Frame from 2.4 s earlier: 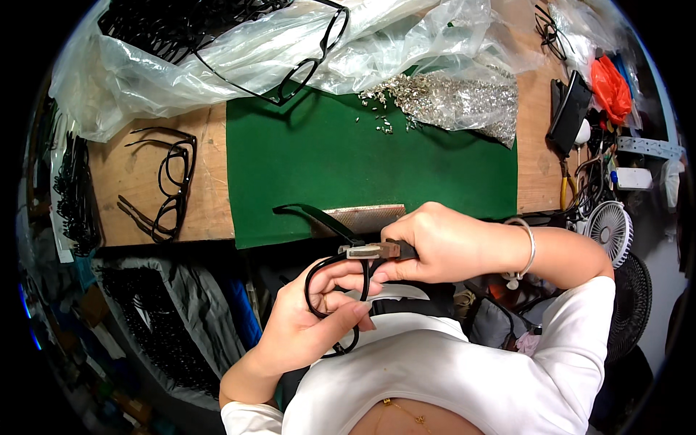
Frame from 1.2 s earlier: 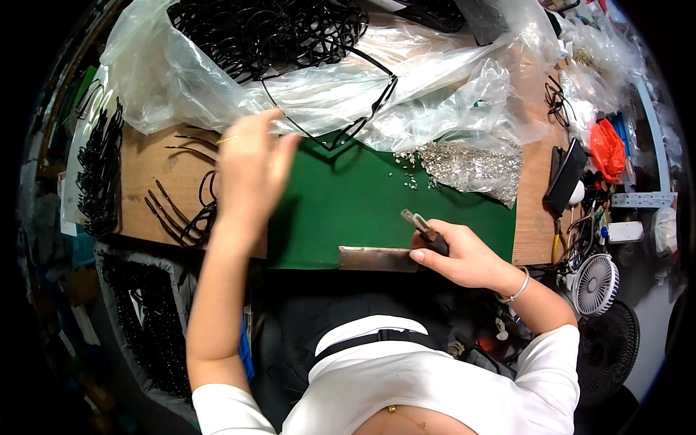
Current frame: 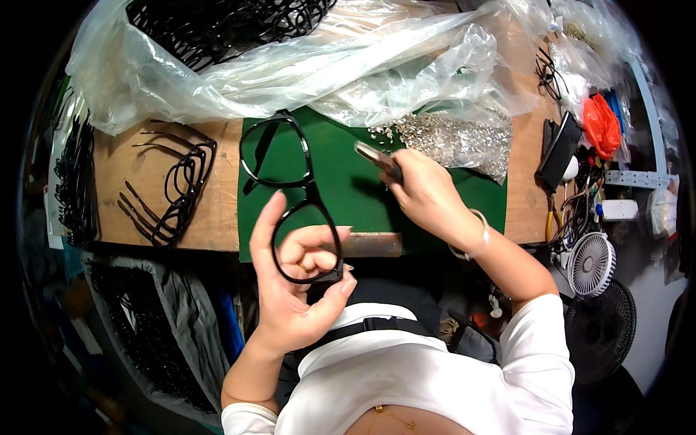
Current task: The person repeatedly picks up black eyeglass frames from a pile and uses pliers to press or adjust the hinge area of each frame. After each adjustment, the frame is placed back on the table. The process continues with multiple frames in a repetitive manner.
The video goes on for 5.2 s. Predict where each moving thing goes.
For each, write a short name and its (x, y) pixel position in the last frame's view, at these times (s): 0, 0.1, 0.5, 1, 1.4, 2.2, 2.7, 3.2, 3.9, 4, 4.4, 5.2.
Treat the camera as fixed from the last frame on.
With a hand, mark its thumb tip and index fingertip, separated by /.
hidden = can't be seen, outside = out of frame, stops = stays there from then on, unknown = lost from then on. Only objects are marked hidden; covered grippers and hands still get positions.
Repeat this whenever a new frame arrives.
metal pliers with dark handles: (386, 164) (397, 187) (398, 208) (389, 222) (400, 234) (392, 242) (393, 183) (406, 206) (387, 211) (396, 218) (387, 260) (387, 214)
black eyeglass frame: (299, 194) (304, 190) (314, 191) (310, 187) (305, 195) (316, 192) (293, 233) (342, 245) (346, 284) (341, 291) (333, 297) (338, 288)
left hand: (352, 282)/(274, 196) (355, 271)/(283, 195) (367, 257)/(300, 199) (361, 265)/(293, 197) (361, 287)/(289, 200) (355, 277)/(300, 194) (339, 296)/(278, 226) (356, 277)/(345, 242) (367, 296)/(357, 243) (359, 304)/(353, 251) (352, 310)/(352, 263) (353, 295)/(349, 245)
right hand: (389, 175)/(396, 169) (388, 210)/(393, 200) (370, 238)/(374, 239) (359, 253)/(369, 252) (376, 272)/(376, 267) (385, 273)/(391, 260) (398, 196)/(401, 184) (383, 231)/(392, 225) (366, 235)/(365, 245) (373, 252)/(371, 250) (384, 286)/(394, 274) (383, 238)/(391, 223)

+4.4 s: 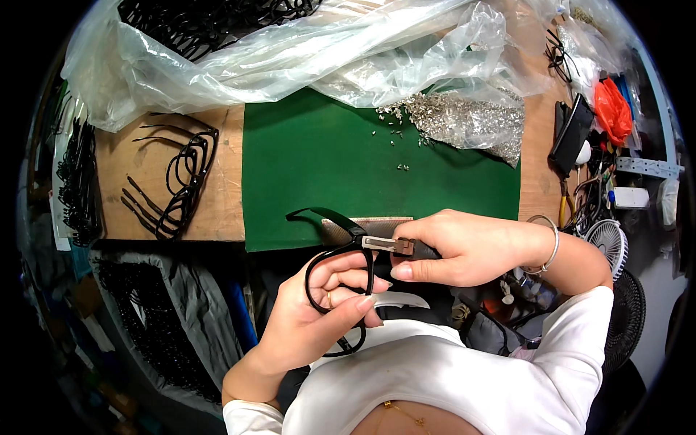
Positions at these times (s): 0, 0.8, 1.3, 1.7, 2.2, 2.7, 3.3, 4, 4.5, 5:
metal pliers with dark handles: (400, 247) (400, 198) (411, 195) (404, 194) (411, 210) (417, 168) (435, 194) (405, 203) (398, 269) (408, 230)
black eyeglass frame: (343, 287) (347, 277) (203, 137) hidden hidden hidden hidden hidden hidden hidden
black eyeglass frame: hidden hidden hidden hidden (232, 27) (270, 163) (330, 174) (335, 164) (330, 174) (324, 168)
left hand: (363, 301)/(363, 250) (364, 285)/(360, 231) (212, 131)/(208, 120) (245, 81)/(228, 63) (225, 1)/(218, 23) (280, 234)/(252, 193) (381, 259)/(307, 182) (386, 263)/(312, 173) (373, 281)/(305, 182) (372, 256)/(312, 174)
right hand: (397, 275)/(407, 262) (396, 223)/(403, 207) (401, 218)/(409, 205) (394, 219)/(401, 210) (415, 226)/(414, 210) (419, 184)/(425, 172) (405, 220)/(412, 211) (379, 246)/(388, 250) (395, 299)/(409, 281) (401, 262)/(408, 240)

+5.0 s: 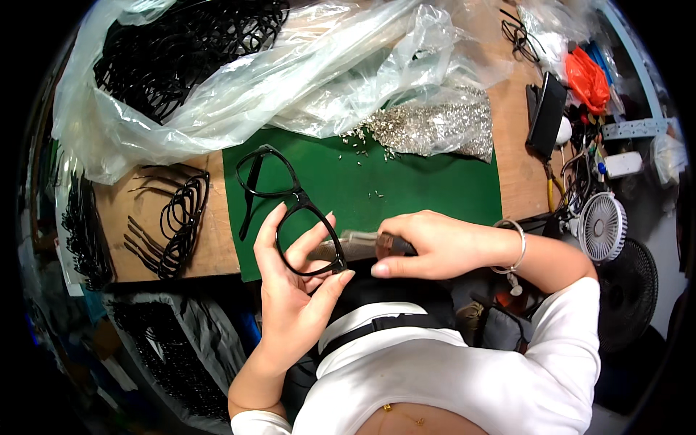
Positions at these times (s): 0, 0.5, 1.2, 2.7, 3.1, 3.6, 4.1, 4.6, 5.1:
metal pliers with dark handles: (384, 244) (375, 181) (373, 217) (379, 255) (390, 200) (392, 196) (392, 184) (380, 187) (391, 188)
black eyeglass frame: (293, 200) (286, 238) (332, 261) (335, 300) (267, 201) (179, 181) hidden hidden hidden
stack of black eyeglass frames: (174, 221) (174, 221) (174, 221) (174, 221) (174, 221) (154, 246) (143, 267) (66, 178) hidden
left hand: (348, 273)/(284, 207) (333, 287)/(274, 236) (360, 280)/(334, 245) (354, 310)/(348, 268) (293, 228)/(269, 186) (200, 179)/(167, 179) (175, 283)/(166, 274) (77, 199)/(78, 189) (141, 192)/(139, 170)
right hand: (379, 275)/(388, 253) (387, 193)/(394, 183) (343, 240)/(350, 241) (380, 289)/(389, 268) (384, 224)/(394, 214) (386, 222)/(400, 213) (385, 204)/(399, 205) (360, 210)/(380, 209) (378, 202)/(396, 200)

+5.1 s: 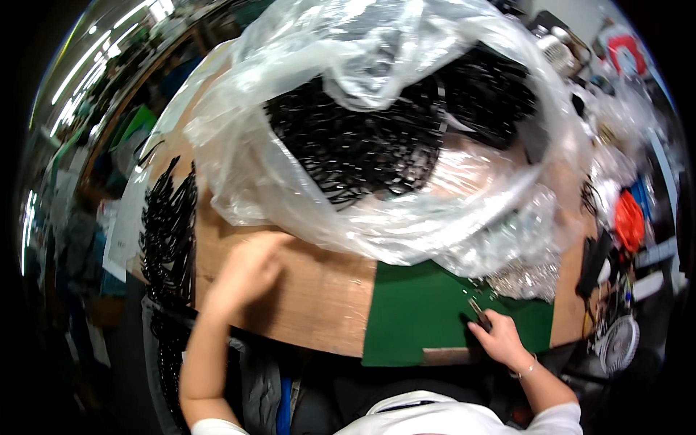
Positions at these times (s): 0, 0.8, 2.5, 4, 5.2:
metal pliers with dark handles: (482, 316) (509, 370) (478, 314) (481, 314) (477, 374)
black eyeglass frame: hidden hidden (327, 369) (433, 323) (457, 319)
left hand: (276, 258)/(284, 237) (457, 97)/(457, 89) (319, 355)/(325, 361) (459, 370)/(428, 326) (467, 379)/(441, 321)
right hand: (472, 326)/(482, 325) (488, 365)/(498, 363) (481, 324)/(485, 319) (479, 325)/(484, 319) (476, 389)/(474, 384)

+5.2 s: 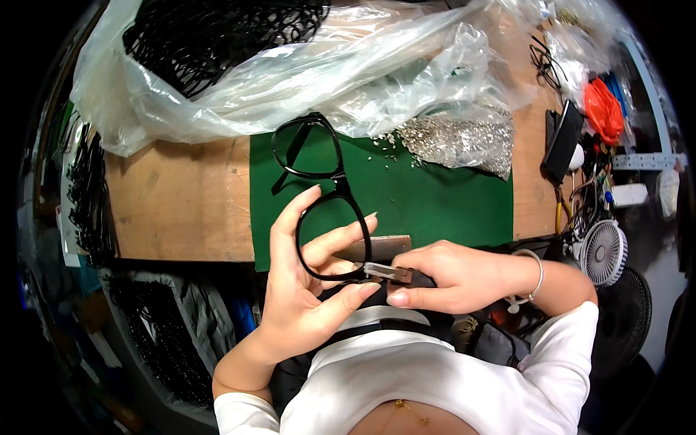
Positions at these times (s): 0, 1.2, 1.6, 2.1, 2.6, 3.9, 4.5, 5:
metal pliers with dark handles: (399, 275) (395, 195) (392, 197) (388, 200) (410, 191) (398, 248) (403, 209) (406, 203)
black eyeglass frame: (331, 187) (321, 233) (349, 240) (354, 243) (370, 243) (350, 285) (208, 199) (205, 221)
left hand: (368, 284)/(309, 192) (357, 296)/(306, 220) (365, 268)/(360, 256) (371, 272)/(356, 232) (388, 270)/(371, 228) (367, 300)/(367, 257) (217, 207)/(212, 192) (189, 106)/(181, 100)
right hand: (394, 300)/(401, 290) (411, 205)/(408, 195) (406, 210)/(407, 200) (401, 209)/(405, 199) (381, 218)/(385, 222) (403, 275)/(412, 262) (396, 228)/(403, 224) (396, 227)/(402, 220)

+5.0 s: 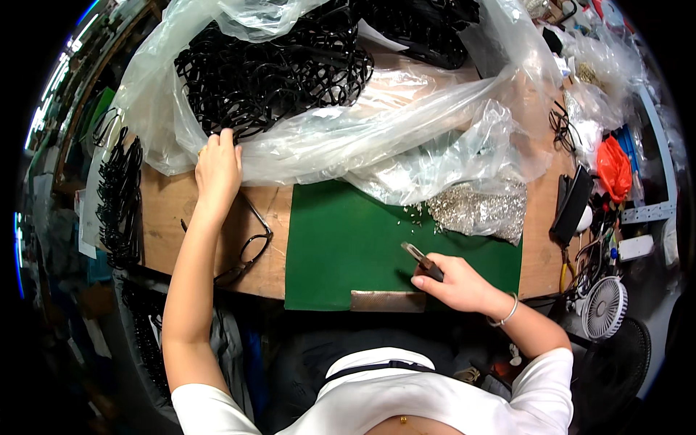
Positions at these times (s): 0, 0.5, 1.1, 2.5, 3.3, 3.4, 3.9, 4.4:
metal pliers with dark handles: (425, 263) (417, 263) (419, 236) (437, 279) (414, 311) (424, 295) (426, 250) (430, 280)
black eyeglass frame: (234, 130) (268, 167) (361, 253) (367, 241) (372, 244) (368, 242) (359, 289) (385, 301)
left hand: (236, 144)/(229, 138) (218, 145)/(246, 152) (389, 326)/(340, 251) (403, 326)/(351, 243) (396, 318)/(359, 244) (394, 313)/(359, 241) (382, 343)/(352, 284) (400, 325)/(391, 290)
right hand: (415, 284)/(420, 277) (421, 272)/(420, 251) (427, 252)/(433, 243) (417, 304)/(413, 309) (410, 335)/(415, 321) (416, 321)/(421, 309) (434, 263)/(438, 254) (406, 291)/(410, 289)

